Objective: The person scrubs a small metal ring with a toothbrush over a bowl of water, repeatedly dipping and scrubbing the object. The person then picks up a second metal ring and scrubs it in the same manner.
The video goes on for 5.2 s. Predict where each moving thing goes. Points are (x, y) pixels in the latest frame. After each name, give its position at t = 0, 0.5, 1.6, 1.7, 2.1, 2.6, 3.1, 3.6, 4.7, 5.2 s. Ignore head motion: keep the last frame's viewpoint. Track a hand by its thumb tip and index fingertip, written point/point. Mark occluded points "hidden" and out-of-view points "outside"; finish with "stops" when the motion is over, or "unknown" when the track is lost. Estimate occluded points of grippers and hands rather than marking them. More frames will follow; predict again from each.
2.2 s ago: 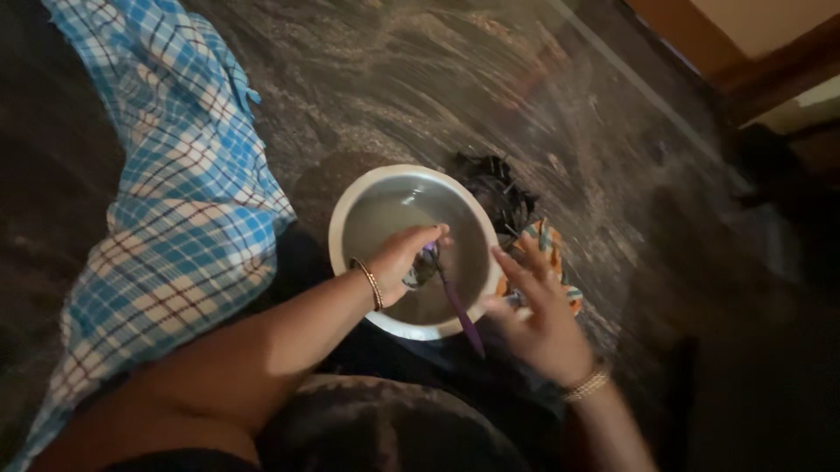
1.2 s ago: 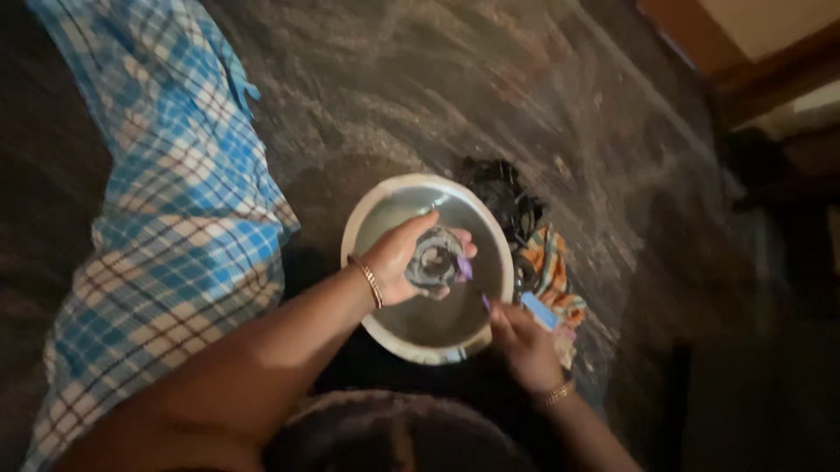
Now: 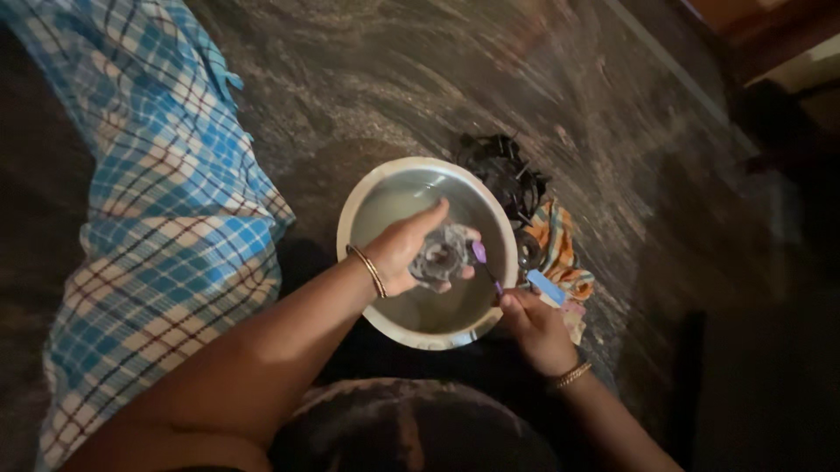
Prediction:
purple toothbrush: (496, 285) (474, 290) (473, 285) (466, 288) (478, 272) (479, 273) (466, 288) (462, 286) (456, 292) (468, 284)
small metal burner ring: (440, 256) (441, 254) (430, 239) (427, 236) (436, 242) (437, 242) (428, 232) (426, 230) (441, 229) (439, 226)
left hand: (446, 208)/(479, 245) (433, 200)/(470, 232) (423, 200)/(433, 209) (420, 197)/(429, 204) (426, 197)/(435, 204) (431, 201)/(438, 209) (424, 197)/(431, 204) (414, 192)/(425, 200) (421, 207)/(426, 196) (418, 208)/(426, 198)
right hand: (503, 298)/(493, 298) (488, 307)/(485, 306) (480, 300)/(474, 316) (476, 303)/(472, 318) (482, 297)/(475, 315) (484, 296)/(476, 306) (480, 298)/(475, 307) (471, 300)/(464, 304) (476, 301)/(473, 295) (483, 299)/(477, 294)

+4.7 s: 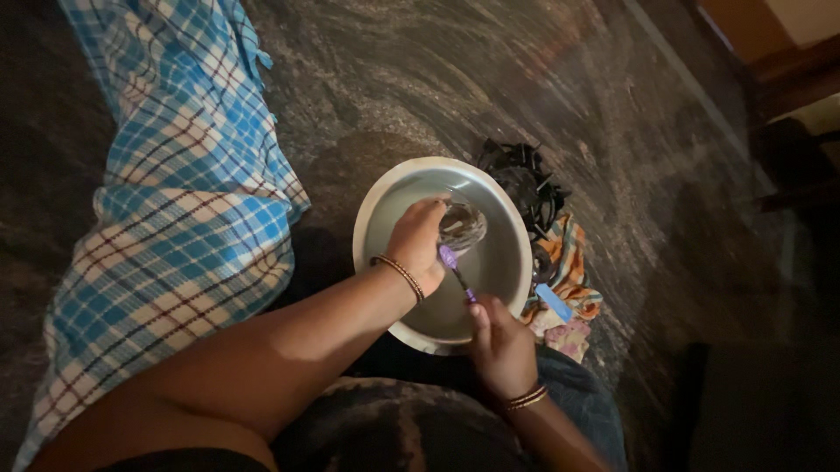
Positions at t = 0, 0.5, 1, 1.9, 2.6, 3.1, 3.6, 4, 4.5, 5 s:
purple toothbrush: (467, 291) (480, 284) (482, 292) (486, 280) (485, 284) (472, 303) (493, 284) (499, 273) (482, 294) (488, 283)
small metal burner ring: (459, 226) (458, 222) (471, 232) (457, 259) (451, 256) (456, 245) (457, 256) (461, 257) (453, 265) (455, 261)
left hand: (442, 201)/(448, 190) (439, 202)/(448, 193) (453, 197)/(478, 201) (459, 198)/(461, 244) (458, 202)/(458, 242) (461, 207)/(458, 239) (468, 209)/(460, 240) (470, 217)/(463, 246) (469, 217)/(460, 247) (465, 213)/(457, 246)

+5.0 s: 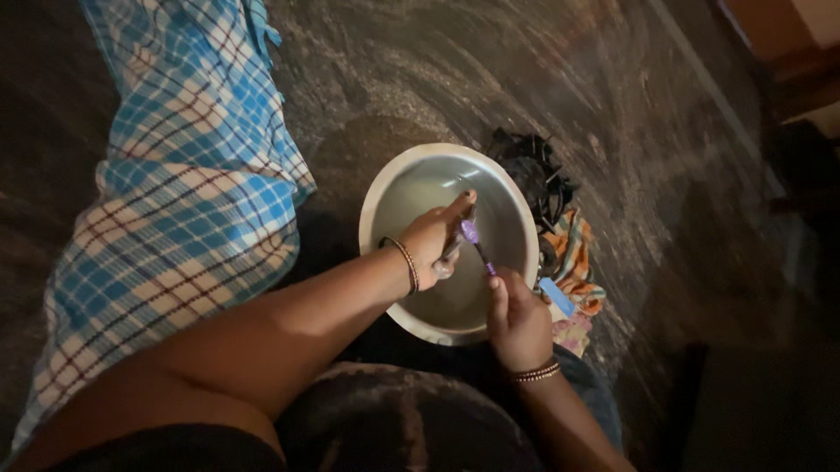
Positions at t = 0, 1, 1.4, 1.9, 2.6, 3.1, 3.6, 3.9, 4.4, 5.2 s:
purple toothbrush: (488, 265) (494, 271) (468, 290) (488, 274) (480, 271) (508, 265) (489, 279) (497, 285) (517, 269) (473, 282)
small metal burner ring: (455, 241) (454, 249) (452, 251) (451, 251) (457, 248) (468, 234) (449, 228) (455, 231) (457, 227) (468, 217)
left hand: (469, 193)/(458, 226) (471, 223)/(480, 238) (473, 224)/(481, 242) (473, 223)/(481, 240) (457, 210)/(487, 230) (472, 219)/(475, 214) (449, 192)/(457, 199) (466, 192)/(470, 201) (451, 183)/(465, 194) (464, 178)/(492, 186)
right hand: (496, 284)/(492, 279) (496, 289)/(486, 303) (483, 298)/(475, 306) (492, 293)/(477, 304) (488, 286)/(473, 298) (511, 289)/(505, 265) (493, 297)/(495, 269) (503, 302)/(499, 278) (511, 291)/(503, 265) (483, 299)/(469, 305)

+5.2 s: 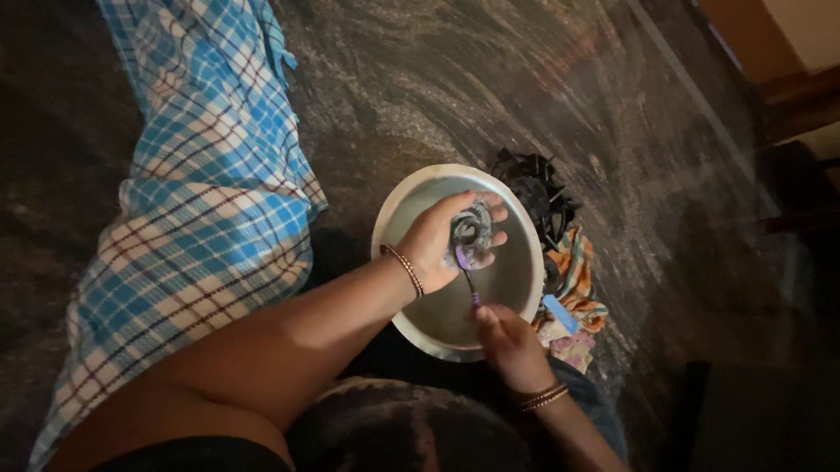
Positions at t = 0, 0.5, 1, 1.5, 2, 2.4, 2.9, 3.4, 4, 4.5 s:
purple toothbrush: (475, 295) (495, 289) (505, 281) (463, 286) (514, 273) (455, 275) (473, 297) (482, 292) (453, 283) (451, 286)
left hand: (467, 192)/(495, 201) (480, 198)/(496, 209) (488, 214)/(498, 227) (468, 198)/(486, 204) (484, 211)/(498, 222) (466, 199)/(483, 208) (475, 206)/(493, 220) (480, 206)/(499, 213) (471, 199)/(486, 210) (465, 205)/(484, 220)
right hand: (485, 311)/(471, 318) (499, 304)/(500, 304) (522, 299)/(531, 291) (475, 310)/(466, 319) (526, 294)/(541, 292) (459, 299)/(446, 313) (480, 315)/(483, 317) (487, 302)/(494, 304) (459, 292)/(451, 303) (458, 300)/(452, 325)

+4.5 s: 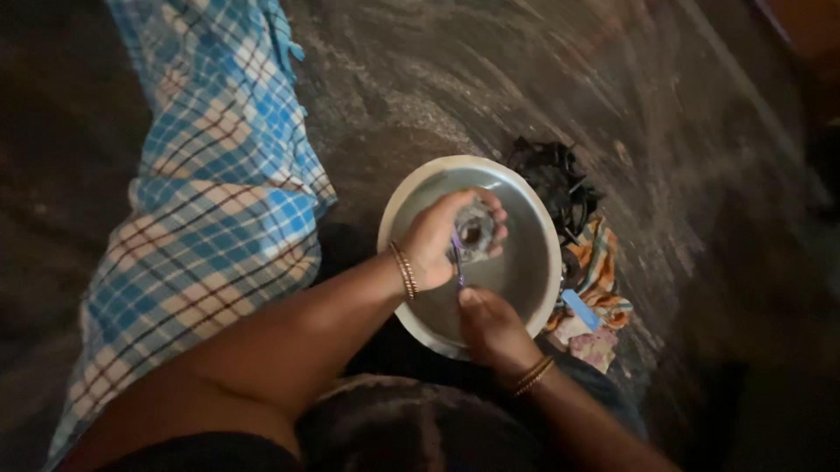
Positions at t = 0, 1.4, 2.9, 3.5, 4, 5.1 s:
purple toothbrush: (459, 275) (485, 282) (467, 290) (466, 289) (513, 272) (483, 296)
left hand: (472, 193)/(491, 207) (477, 198)/(497, 208) (479, 203)/(501, 190) (478, 200)/(500, 196) (485, 202)/(499, 206) (479, 201)/(497, 198)
right hand: (467, 290)/(462, 315) (492, 296)/(500, 294) (479, 306)/(467, 328) (476, 304)/(463, 330) (528, 292)/(541, 294) (488, 309)/(490, 307)

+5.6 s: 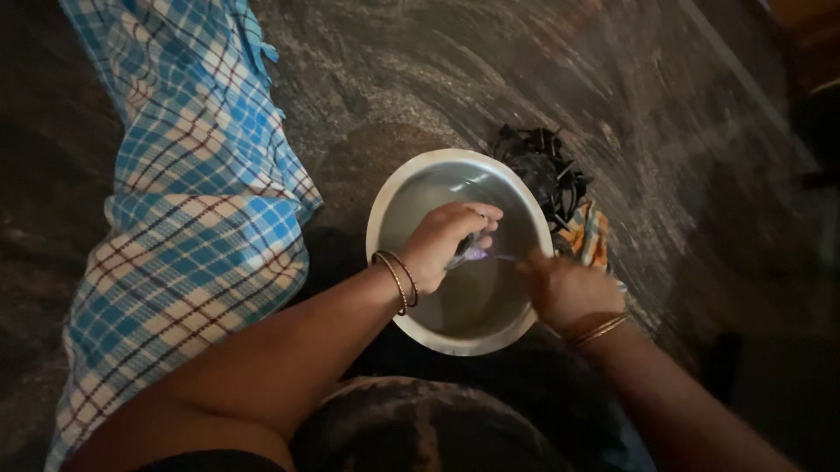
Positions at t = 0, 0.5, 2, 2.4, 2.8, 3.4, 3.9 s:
purple toothbrush: (509, 258) (459, 295) (444, 264) (444, 266) (448, 271) (466, 264) (466, 266)
small metal burner ring: (465, 245) (465, 223) (468, 212) (465, 214) (454, 213) (450, 216) (447, 212)
left hand: (481, 215)/(499, 213) (475, 203)/(497, 196) (459, 150)/(478, 170) (453, 158)/(479, 181) (457, 169)/(475, 185) (456, 176)/(467, 184) (452, 168)/(468, 176)
right hand: (527, 278)/(544, 278) (472, 308)/(467, 327) (457, 280)/(444, 289) (456, 284)/(445, 295) (460, 290)/(454, 290) (479, 288)/(480, 285) (478, 289)/(481, 290)

